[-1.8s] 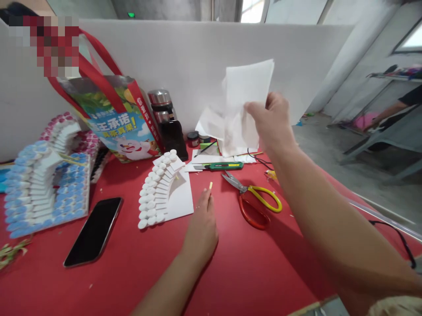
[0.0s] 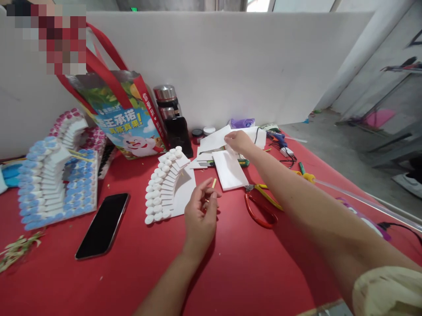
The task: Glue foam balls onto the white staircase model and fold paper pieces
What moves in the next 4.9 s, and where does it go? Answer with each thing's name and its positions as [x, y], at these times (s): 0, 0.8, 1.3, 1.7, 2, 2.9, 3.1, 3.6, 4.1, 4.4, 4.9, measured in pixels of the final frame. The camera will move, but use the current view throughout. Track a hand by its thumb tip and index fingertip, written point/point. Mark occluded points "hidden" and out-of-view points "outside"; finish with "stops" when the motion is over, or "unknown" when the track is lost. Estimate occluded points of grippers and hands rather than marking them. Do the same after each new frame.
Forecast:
white paper sheet: [216, 140] [223, 204] [216, 203] [220, 184] [224, 192] [213, 178] [213, 180] [216, 183] [219, 196] [220, 196] [218, 193]
thin yellow stick: [214, 183] hidden hidden hidden hidden [220, 193] stops
right hand: [227, 137]/[224, 139] [220, 182]/[227, 155] [206, 212]/[212, 169] [240, 181]/[236, 160] [241, 180]/[237, 151] [233, 183]/[229, 173] [233, 182]/[229, 173] [236, 177]/[233, 176] [235, 176]/[237, 177] [234, 184]/[238, 182] [236, 178]/[227, 171]

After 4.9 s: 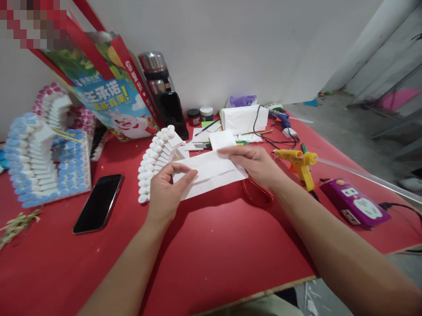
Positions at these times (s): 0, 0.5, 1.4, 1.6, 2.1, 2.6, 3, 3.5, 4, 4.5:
white paper sheet: [210, 173] [208, 170] [219, 176] [220, 183] [211, 207] [209, 192] [216, 187] [217, 186] [213, 185] [213, 185]
red and yellow scissors: [257, 190] [257, 190] [257, 190] [257, 190] [257, 190] [257, 190] [257, 190] [257, 190] [257, 190] [252, 179]
left hand: [194, 171]/[188, 172] [199, 172]/[193, 163] [195, 185]/[198, 182] [190, 184]/[197, 187] [219, 201]/[217, 209] [219, 186]/[216, 191] [224, 197]/[218, 196] [221, 191]/[223, 196] [219, 186]/[217, 193] [219, 187]/[217, 192]
right hand: [229, 157]/[220, 150] [225, 166]/[225, 141] [243, 169]/[238, 166] [243, 173]/[239, 173] [243, 187]/[225, 193] [215, 170]/[218, 169] [220, 168]/[227, 168] [221, 166]/[227, 166] [247, 169]/[250, 169] [254, 182]/[256, 170]

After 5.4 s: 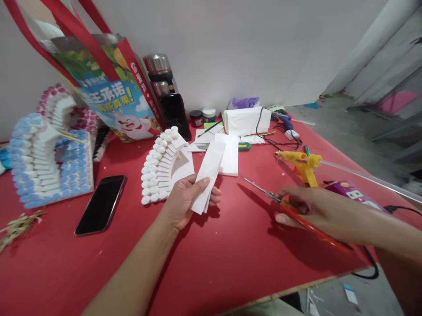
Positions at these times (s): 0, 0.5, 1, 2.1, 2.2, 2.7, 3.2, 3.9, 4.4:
white paper sheet: [209, 176] [213, 176] [219, 186] [217, 206] [213, 205] [224, 200] stops
red and yellow scissors: [289, 208] [275, 208] [264, 208] [273, 211] [277, 205] [269, 185] [280, 202] stops
thin yellow stick: [212, 172] [212, 172] [212, 172] [212, 172] [212, 172] [212, 172] [212, 172] [215, 164] hidden
left hand: [213, 178]/[213, 183] [217, 180]/[217, 184] [225, 187]/[226, 190] [229, 193]/[229, 199] [224, 190]/[224, 197] [234, 205]/[236, 180] [212, 182]/[216, 177] [207, 175]/[207, 177] [194, 155]/[196, 152]
right hand: [279, 214]/[289, 210] [268, 239]/[256, 205] [259, 234]/[251, 210] [257, 230]/[261, 217] [260, 222]/[264, 211] [269, 184]/[275, 187] [221, 171]/[227, 165] [223, 172]/[230, 167] [227, 166]/[231, 168]

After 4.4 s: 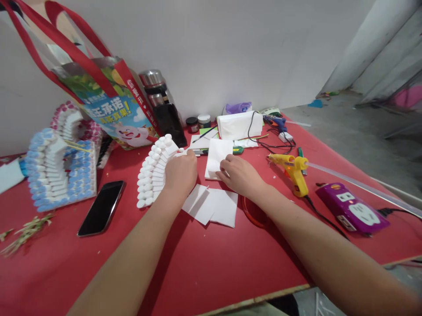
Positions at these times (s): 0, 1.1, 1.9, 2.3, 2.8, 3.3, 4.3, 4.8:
white paper sheet: [218, 157] [218, 170] [212, 163] [210, 163] [203, 157] [204, 156] [207, 170] [209, 168]
left hand: [187, 162]/[189, 158] [194, 162]/[189, 151] [189, 162]/[180, 148] [200, 170]/[195, 159] [189, 167]/[187, 152] [186, 166]/[187, 157] [190, 166]/[190, 165] [200, 173]/[194, 160]
right hand: [219, 171]/[223, 173] [232, 140]/[231, 146] [223, 157]/[227, 124] [224, 155]/[219, 149] [228, 156]/[222, 146] [226, 155]/[222, 152] [223, 159]/[223, 155] [222, 166]/[220, 155]

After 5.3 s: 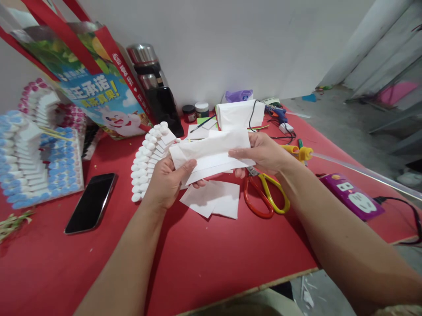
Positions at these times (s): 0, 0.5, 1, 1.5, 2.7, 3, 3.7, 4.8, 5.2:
white paper sheet: [212, 155] [221, 169] [217, 191] [208, 179] [194, 161] [200, 166] [207, 171] [194, 176] [200, 175]
red and yellow scissors: [261, 186] [261, 186] [261, 186] [261, 186] [269, 182] [259, 196] [252, 195] [259, 184] [254, 182]
left hand: [200, 161]/[198, 156] [191, 182]/[196, 179] [226, 191]/[224, 201] [223, 184]/[217, 190] [210, 167]/[207, 173] [217, 173]/[217, 179] [224, 179]/[222, 187] [204, 154]/[215, 166] [203, 166]/[200, 149]
right hand: [229, 156]/[228, 153] [239, 149]/[243, 155] [233, 167]/[235, 174] [219, 158]/[222, 150] [265, 188]/[263, 186] [254, 213]/[251, 200] [244, 213]/[243, 197] [254, 185]/[262, 186] [247, 179]/[259, 180]

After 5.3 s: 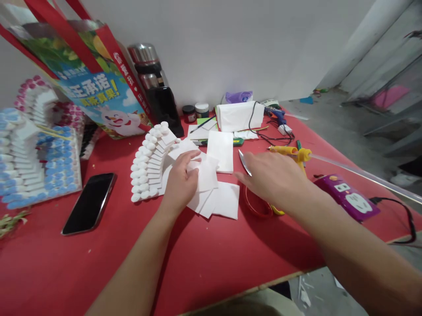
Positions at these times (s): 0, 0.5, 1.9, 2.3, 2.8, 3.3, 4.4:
white paper sheet: [204, 175] [191, 157] [191, 157] [191, 157] [191, 157] [191, 157] hidden
white paper sheet: hidden hidden [222, 146] [221, 148] [222, 148] [224, 127] [211, 165]
left hand: [199, 168]/[202, 153] [198, 165]/[203, 159] [208, 176]/[206, 175] [213, 180]/[214, 165] [211, 177]/[208, 172] [222, 175]/[202, 144] [197, 161]/[192, 152]
right hand: [236, 173]/[246, 171] [220, 159]/[221, 160] [219, 166]/[222, 168] [229, 167]/[227, 162] [234, 163]/[234, 165] [244, 121]/[248, 127] [226, 161]/[222, 153]

